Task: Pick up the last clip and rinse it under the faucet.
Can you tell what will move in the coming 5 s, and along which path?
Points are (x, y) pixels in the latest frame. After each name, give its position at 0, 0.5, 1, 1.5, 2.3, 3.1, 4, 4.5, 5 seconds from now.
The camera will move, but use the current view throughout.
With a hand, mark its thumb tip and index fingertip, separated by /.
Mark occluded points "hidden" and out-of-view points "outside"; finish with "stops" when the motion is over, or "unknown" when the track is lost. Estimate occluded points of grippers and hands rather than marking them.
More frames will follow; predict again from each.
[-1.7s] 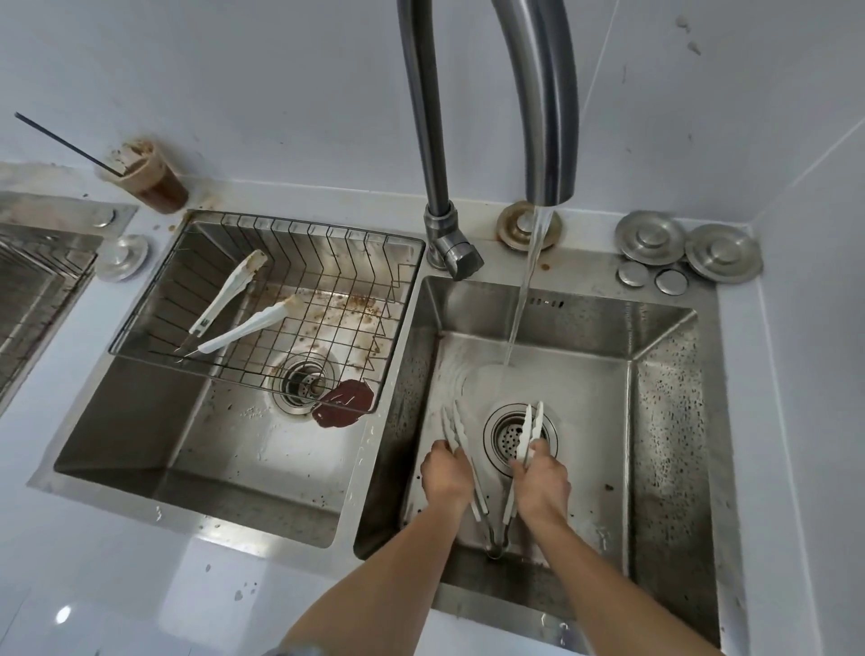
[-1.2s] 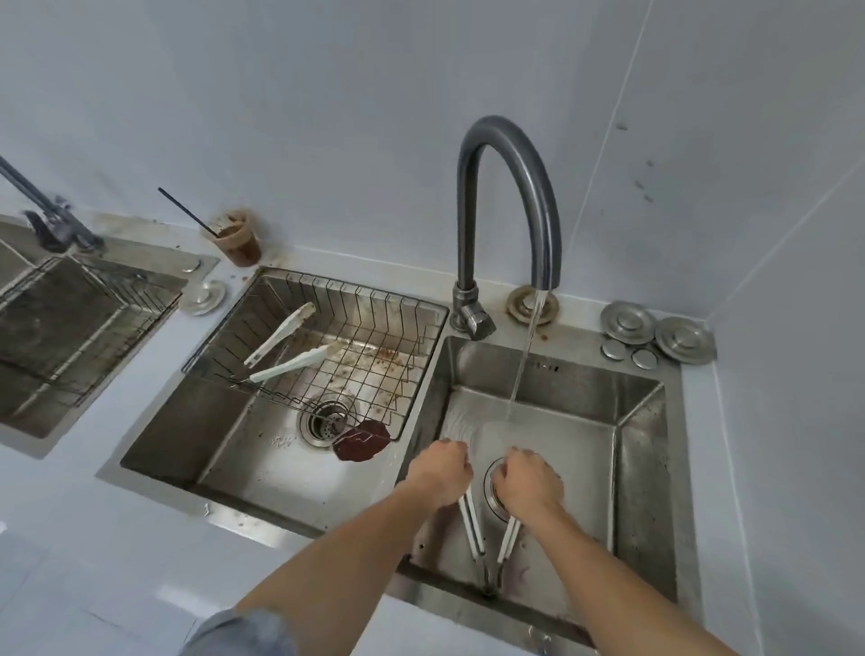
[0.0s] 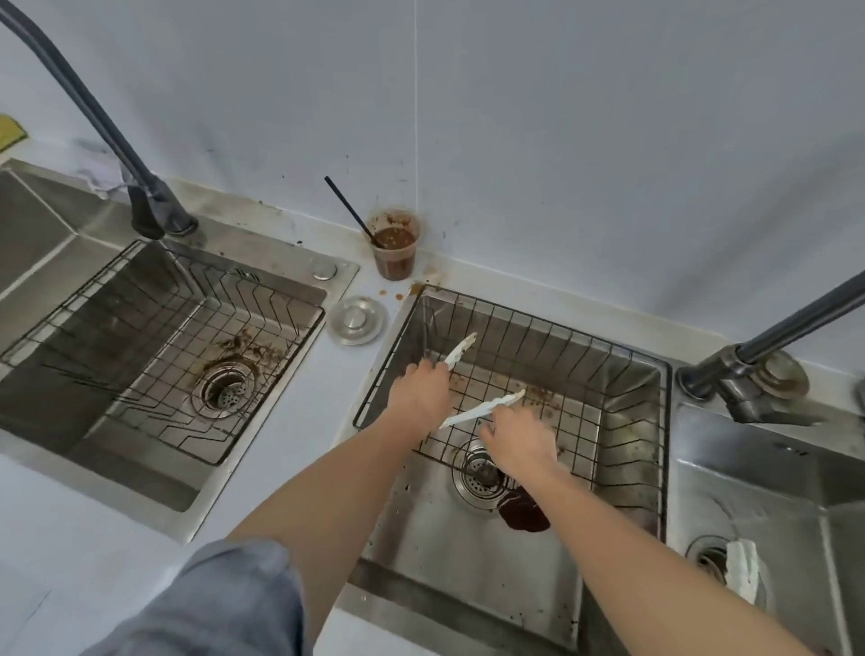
white tongs (single pair): (462, 395) (461, 390) (495, 395) (630, 504) (784, 583) (790, 572) (792, 562) (795, 577) (785, 586)
left hand: (437, 387)/(438, 373) (429, 385)/(434, 381) (474, 384)/(472, 387) (612, 498)/(601, 469) (767, 539)/(753, 539) (773, 496)/(744, 512) (811, 506)/(745, 525) (773, 493)/(738, 511) (768, 510)/(716, 531)
right hand: (487, 417)/(495, 421) (470, 408)/(469, 421) (509, 412)/(510, 408) (656, 544)/(661, 531) (832, 617)/(836, 615) (840, 599)/(852, 601) (829, 598)/(830, 596) (847, 617)/(862, 619) (837, 629)/(849, 625)

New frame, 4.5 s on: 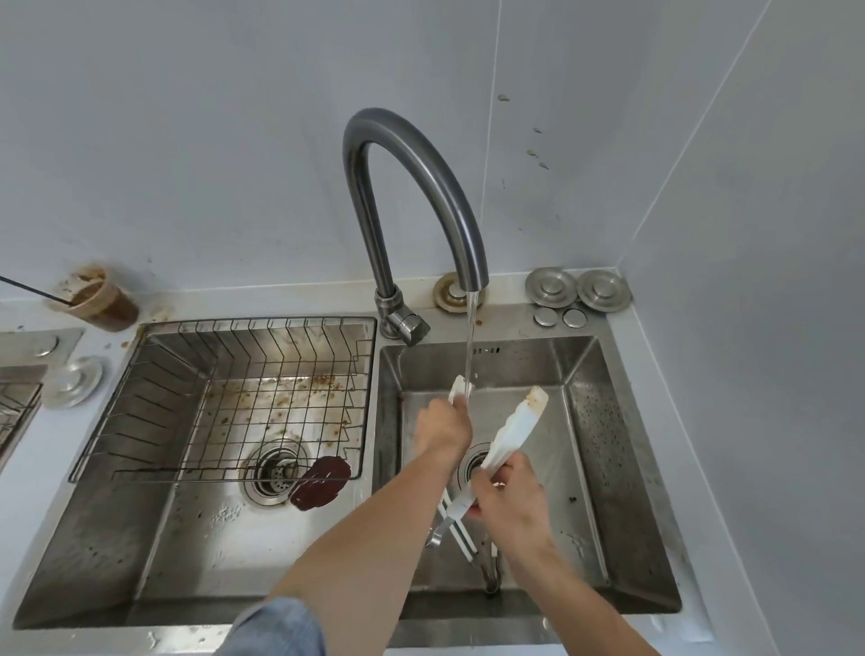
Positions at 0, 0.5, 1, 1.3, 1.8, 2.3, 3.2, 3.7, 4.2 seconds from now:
white tongs (single pair): (481, 453) (483, 463) (486, 466) (486, 461) (493, 456) (497, 459) (499, 463) (488, 458) (473, 448)
left hand: (456, 393)/(449, 418) (466, 407)/(451, 440) (472, 392)/(459, 434) (454, 392)/(466, 417) (493, 372)/(487, 400) (472, 388)/(487, 410) (474, 393)/(488, 405) (469, 353)/(484, 386) (421, 376)/(454, 387)
right hand: (474, 470)/(485, 467) (462, 483)/(481, 475) (469, 482)/(486, 476) (475, 473)/(484, 469) (515, 464)/(494, 469) (516, 475)/(495, 479) (518, 479)/(496, 488) (513, 463)/(493, 473) (494, 437)/(480, 444)

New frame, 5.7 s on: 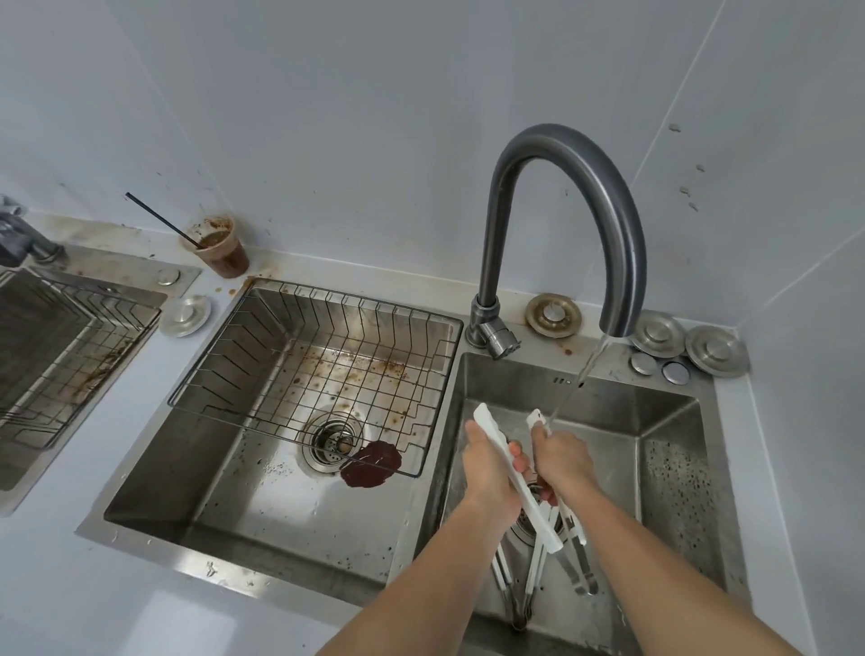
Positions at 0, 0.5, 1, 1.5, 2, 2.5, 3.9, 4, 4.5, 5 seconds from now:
left hand: (477, 422)/(510, 436) (477, 420)/(507, 436) (465, 416)/(500, 431) (479, 422)/(514, 434) (485, 440)/(501, 453) (496, 443)/(498, 425) (507, 429)/(493, 415) (523, 430)/(510, 412) (539, 430)/(524, 408) (528, 430)/(504, 407)
right hand: (536, 419)/(533, 462) (544, 423)/(538, 466) (532, 423)/(526, 455) (550, 427)/(545, 472) (523, 428)/(519, 441) (540, 414)/(522, 440) (556, 417)/(536, 439) (553, 412)/(541, 439) (541, 426)/(533, 438) (526, 433)/(527, 436)

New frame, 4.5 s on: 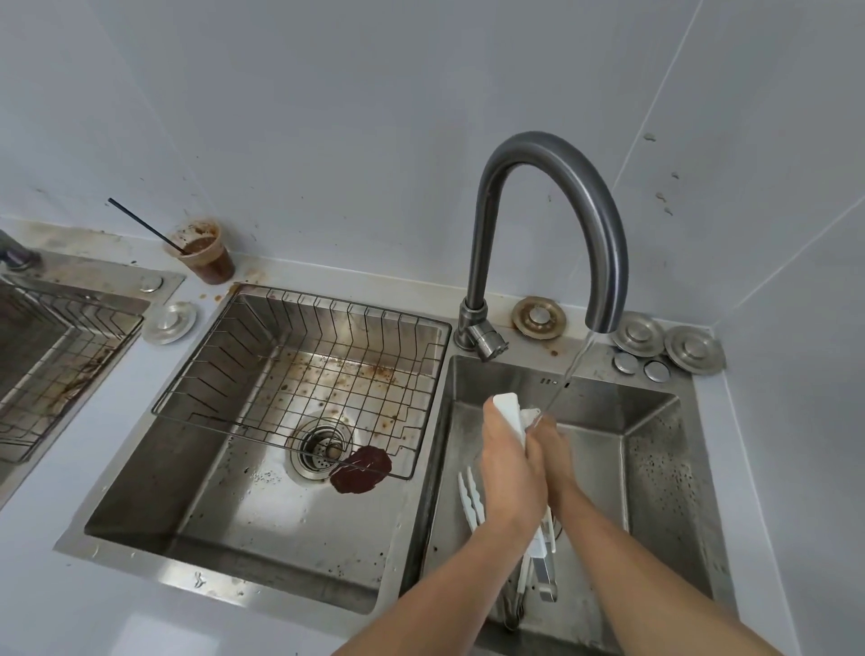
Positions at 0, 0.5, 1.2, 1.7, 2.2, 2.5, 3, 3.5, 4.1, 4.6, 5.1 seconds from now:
white tongs (single pair): (532, 494) (518, 498) (522, 485) (545, 505) (546, 506) (542, 507) (527, 515) (531, 488) (571, 489) (578, 462) (555, 463)
stacked white tongs: (492, 541) (492, 541) (492, 541) (492, 541) (492, 541) (517, 529) (532, 516) (550, 503) (596, 506) (614, 481) (580, 481)
left hand: (528, 428)/(513, 407) (518, 428)/(493, 407) (518, 417)/(510, 407) (533, 430)/(527, 439) (483, 472)/(471, 472) (485, 525)/(462, 510) (479, 490)/(490, 501) (508, 475)/(501, 461) (508, 413)/(541, 431) (568, 409)/(570, 415) (556, 430)/(554, 380)
right hand: (529, 425)/(522, 437) (515, 432)/(516, 435) (545, 433)/(537, 431) (570, 474)/(597, 451) (579, 470)/(598, 446) (571, 469)/(578, 453) (567, 479)/(575, 463) (554, 470)/(577, 442) (603, 470)/(652, 425) (591, 449)/(666, 407) (564, 464)/(633, 405)

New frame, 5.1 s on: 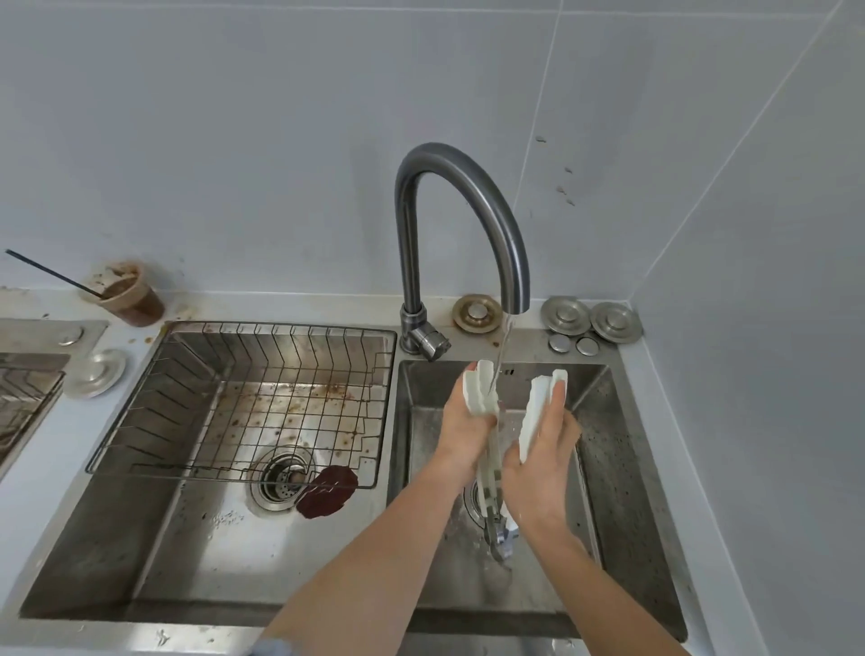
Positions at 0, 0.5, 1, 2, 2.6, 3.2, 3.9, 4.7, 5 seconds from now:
white tongs (single pair): (506, 444) (511, 466) (519, 474) (509, 469) (484, 463) (477, 459) (480, 447) (479, 439) (492, 448)
stacked white tongs: (511, 446) (517, 468) (516, 481) (509, 473) (484, 467) (476, 462) (479, 451) (478, 444) (491, 452)
left hand: (503, 414)/(495, 367) (504, 399)/(497, 419) (504, 415)/(509, 402) (510, 426)/(490, 404) (458, 462)/(464, 451) (460, 456)/(457, 429) (456, 417)/(433, 392) (459, 419)/(431, 396) (468, 437)/(438, 390)
right hand: (513, 443)/(560, 376) (504, 470)/(556, 403) (529, 463)/(560, 413) (513, 454)/(513, 445) (463, 413)/(483, 396) (469, 424)/(473, 380) (477, 421)/(485, 386) (470, 398)/(475, 407) (491, 424)/(494, 423)

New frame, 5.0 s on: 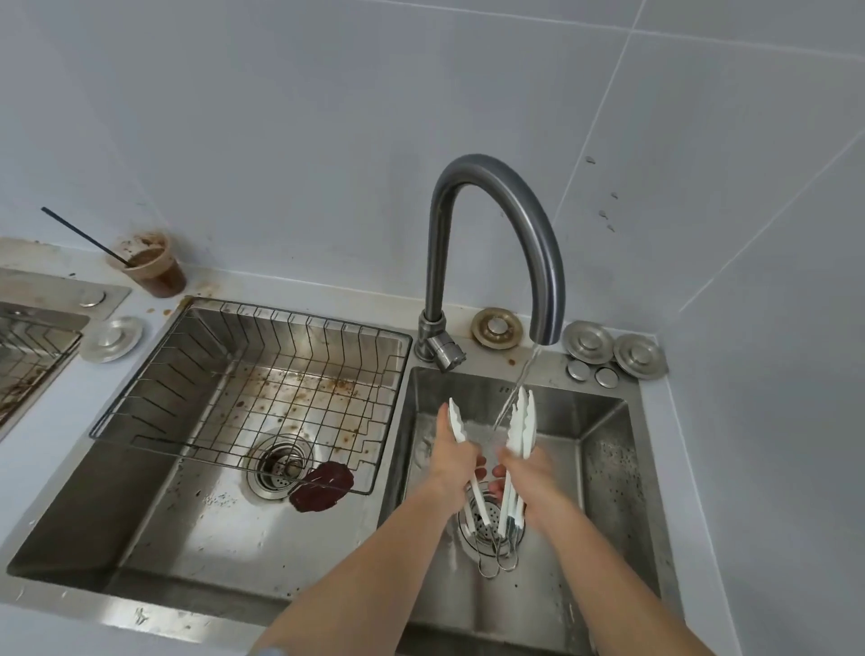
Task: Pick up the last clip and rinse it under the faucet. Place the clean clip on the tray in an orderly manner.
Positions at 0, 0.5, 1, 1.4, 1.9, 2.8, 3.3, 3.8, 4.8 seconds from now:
white tongs (single pair): (495, 471) (500, 473) (522, 491) (525, 497) (516, 493) (525, 576) outside hidden outside
stacked white tongs: (495, 476) (497, 476) (519, 494) (522, 499) (513, 496) (525, 582) outside hidden outside
left hand: (472, 455)/(447, 402) (466, 418)/(437, 403) (460, 352)/(453, 355) (445, 329)/(439, 335) (454, 423)/(434, 419) (520, 558)/(525, 578) outside unknown
right hand: (498, 446)/(500, 445) (515, 447)/(513, 454) (537, 466)/(535, 478) (543, 471)/(536, 478) (533, 467)/(531, 475) (559, 560)/(544, 563) outside unknown

